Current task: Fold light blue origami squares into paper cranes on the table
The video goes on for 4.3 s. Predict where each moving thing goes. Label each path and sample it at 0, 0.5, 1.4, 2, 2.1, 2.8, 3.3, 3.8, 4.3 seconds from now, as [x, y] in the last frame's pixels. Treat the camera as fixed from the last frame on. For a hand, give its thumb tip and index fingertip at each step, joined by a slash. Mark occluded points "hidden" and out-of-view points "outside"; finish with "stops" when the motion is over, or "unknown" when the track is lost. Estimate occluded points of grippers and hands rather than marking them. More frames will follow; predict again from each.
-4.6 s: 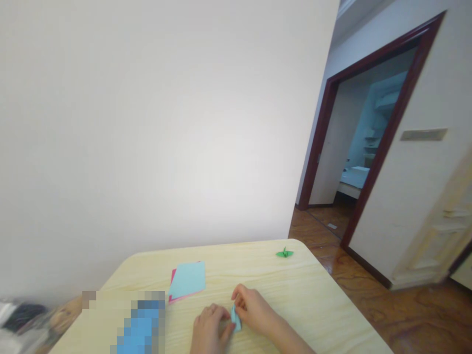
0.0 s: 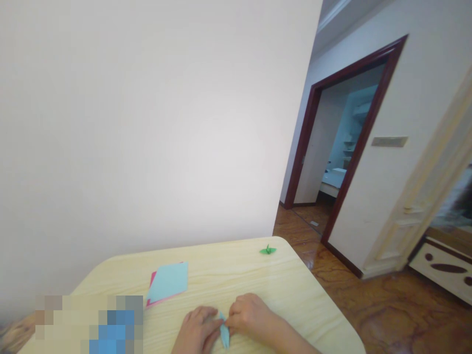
light blue paper crane: [224, 332] [223, 333] [225, 328] [227, 323] [226, 324] [228, 330] [228, 331] [230, 330] [222, 318]
left hand: [219, 333]/[226, 325] [214, 331]/[227, 325] [222, 334]/[224, 326] [223, 320]/[223, 320] [224, 320]/[223, 320] [210, 341]/[229, 326] [211, 341]/[232, 321] [221, 330]/[236, 316] [221, 323]/[223, 318]
right hand: [226, 337]/[227, 328] [227, 338]/[224, 328] [229, 320]/[229, 324] [232, 317]/[231, 320] [231, 317]/[231, 319] [235, 318]/[234, 315] [236, 317]/[235, 314] [243, 333]/[232, 319] [229, 317]/[227, 321]

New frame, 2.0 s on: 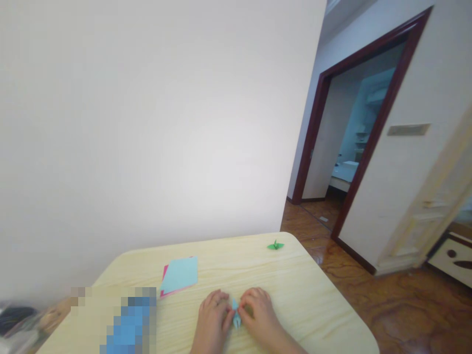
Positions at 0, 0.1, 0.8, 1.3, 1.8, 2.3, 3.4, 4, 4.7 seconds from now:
light blue paper crane: [236, 315] [235, 315] [237, 321] [238, 322] [240, 321] [231, 310] [227, 308] [223, 317] [222, 321]
left hand: [232, 312]/[232, 312] [233, 311]/[232, 312] [221, 330]/[238, 317] [221, 331]/[241, 312] [230, 321]/[245, 308] [231, 314]/[233, 309] [232, 314]/[230, 324] [228, 318]/[230, 321] [224, 321]/[225, 327]
right hand: [241, 309]/[240, 312] [241, 309]/[240, 311] [244, 310]/[243, 307] [245, 309]/[244, 306] [252, 324]/[241, 311] [239, 309]/[236, 313] [232, 309]/[230, 305] [232, 312]/[227, 309] [231, 315]/[225, 314]

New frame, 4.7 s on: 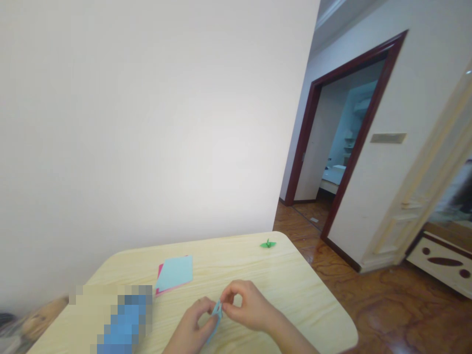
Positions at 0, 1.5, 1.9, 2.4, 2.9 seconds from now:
light blue paper crane: [217, 314] [209, 318] [202, 318] [206, 316] [218, 296]
left hand: [219, 314]/[220, 319] [215, 300]/[216, 307] [209, 299]/[209, 306] [212, 299]/[212, 304] [215, 304]/[217, 308]
right hand: [226, 307]/[220, 306] [222, 300]/[215, 303] [217, 301]/[216, 304] [218, 298]/[217, 306] [231, 292]/[229, 298]

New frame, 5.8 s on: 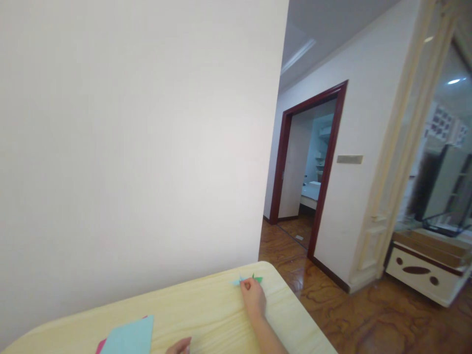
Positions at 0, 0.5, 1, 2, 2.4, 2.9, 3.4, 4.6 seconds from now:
light blue origami square: [130, 337] [130, 337] [130, 337] [133, 348] outside outside outside outside
right hand: [244, 282]/[243, 286] [243, 285]/[243, 288] [236, 321]/[236, 325] [234, 329]/[237, 337] [226, 325]/[221, 321] outside outside outside

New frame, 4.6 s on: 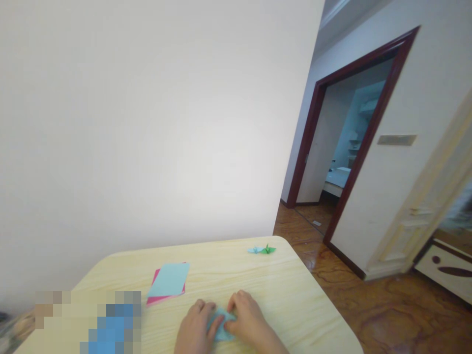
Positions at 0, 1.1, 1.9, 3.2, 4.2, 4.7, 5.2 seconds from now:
light blue origami square: [222, 324] [221, 319] [228, 312] [225, 313] [210, 311] [207, 310] [207, 319]
left hand: [218, 316]/[218, 309] [218, 317]/[219, 320] [211, 321]/[209, 317] [197, 313]/[196, 306] [205, 312]/[204, 312] unknown
right hand: [230, 323]/[228, 311] [227, 302]/[227, 305] [238, 290]/[238, 298] [239, 293]/[239, 302] [224, 308]/[231, 307] [230, 299]/[229, 304] [229, 301]/[233, 315]

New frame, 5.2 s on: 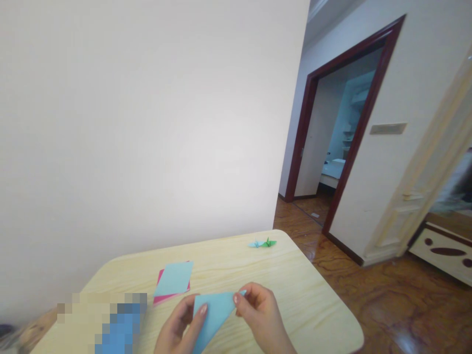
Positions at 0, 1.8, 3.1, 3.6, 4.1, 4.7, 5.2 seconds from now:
light blue origami square: [214, 312] [214, 312] [211, 300] [214, 303] [216, 307] [209, 303] [210, 314]
left hand: [210, 306]/[209, 305] [206, 306]/[206, 302] [208, 291]/[206, 294] [208, 297]/[206, 298] [210, 301]/[208, 304] [205, 298]/[203, 300] [221, 288]/[216, 297]
right hand: [233, 293]/[239, 307] [235, 290]/[237, 297] [220, 287]/[218, 297] [222, 283]/[220, 290] [228, 273]/[226, 275] [215, 296]/[216, 307] [215, 304]/[218, 312]

